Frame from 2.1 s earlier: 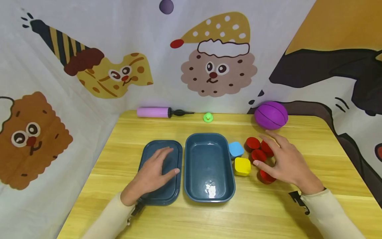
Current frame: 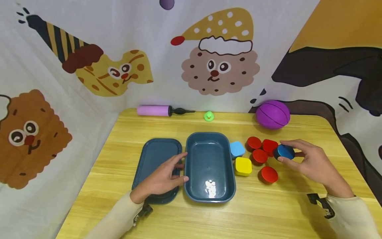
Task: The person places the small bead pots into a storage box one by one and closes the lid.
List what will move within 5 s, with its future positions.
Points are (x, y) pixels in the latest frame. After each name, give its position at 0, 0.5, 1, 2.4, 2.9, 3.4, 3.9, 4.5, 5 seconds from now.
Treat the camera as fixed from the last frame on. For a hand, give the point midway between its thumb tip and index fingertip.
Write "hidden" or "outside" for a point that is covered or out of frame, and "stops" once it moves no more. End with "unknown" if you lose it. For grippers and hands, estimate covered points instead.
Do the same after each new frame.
round blue bead pot: (285, 153) (256, 148) (229, 151) (198, 180) stops
right hand: (281, 153) (253, 149) (226, 153) (195, 181) (209, 164) (240, 147) (264, 142) (270, 145) (274, 142)

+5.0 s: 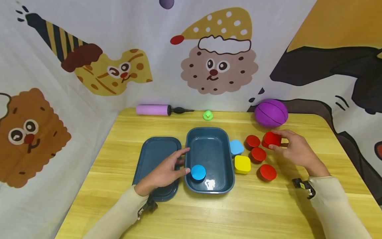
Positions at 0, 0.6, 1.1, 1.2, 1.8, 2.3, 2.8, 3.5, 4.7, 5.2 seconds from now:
square red bead pot: (272, 140) (251, 140) (230, 149) (227, 152) (216, 169) (213, 175) stops
right hand: (272, 140) (252, 140) (230, 150) (226, 153) (213, 170) (211, 177) (211, 174) (242, 155) (267, 174) (269, 173)

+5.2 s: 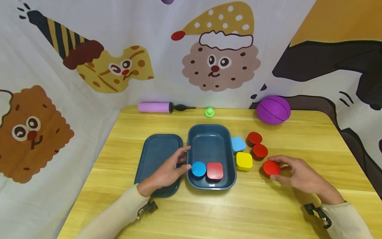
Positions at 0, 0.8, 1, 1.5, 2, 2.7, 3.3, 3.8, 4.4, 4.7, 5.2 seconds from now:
round red bead pot: (270, 169) (260, 150) (253, 145) (230, 141) (212, 145) (198, 154) stops
right hand: (271, 170) (260, 152) (253, 146) (230, 142) (211, 147) (198, 153) (202, 152) (220, 146) (252, 140) (261, 141) (262, 148)

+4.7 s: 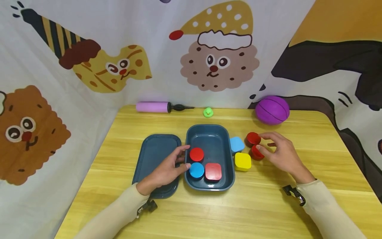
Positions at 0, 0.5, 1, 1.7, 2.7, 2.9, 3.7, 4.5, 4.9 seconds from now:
round red bead pot: (257, 153) (258, 153) (259, 152) (254, 141) (223, 144) (216, 148) (210, 156) stops
right hand: (259, 142) (260, 149) (259, 152) (257, 141) (222, 144) (217, 149) (209, 157) (221, 139) (239, 128)

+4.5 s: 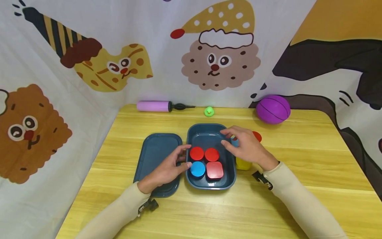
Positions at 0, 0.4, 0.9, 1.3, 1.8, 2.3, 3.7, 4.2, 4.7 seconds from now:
round red bead pot: (257, 136) (257, 136) (257, 136) (254, 138) (254, 137) (249, 131) (204, 137) (198, 141) (197, 142)
right hand: (223, 138) (240, 127) (250, 130) (255, 136) (255, 135) (250, 130) (204, 138) (199, 142) (202, 139)

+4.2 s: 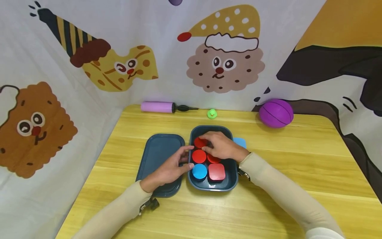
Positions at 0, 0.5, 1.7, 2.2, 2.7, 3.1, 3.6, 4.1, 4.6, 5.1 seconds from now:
square yellow bead pot: (246, 162) (246, 162) (246, 162) (242, 158) (243, 157) (248, 147) (235, 139) (219, 139) (213, 143) (214, 144)
right hand: (202, 143) (205, 141) (244, 150) (242, 161) (245, 159) (250, 148) (236, 140) (220, 139) (214, 143) (216, 141)

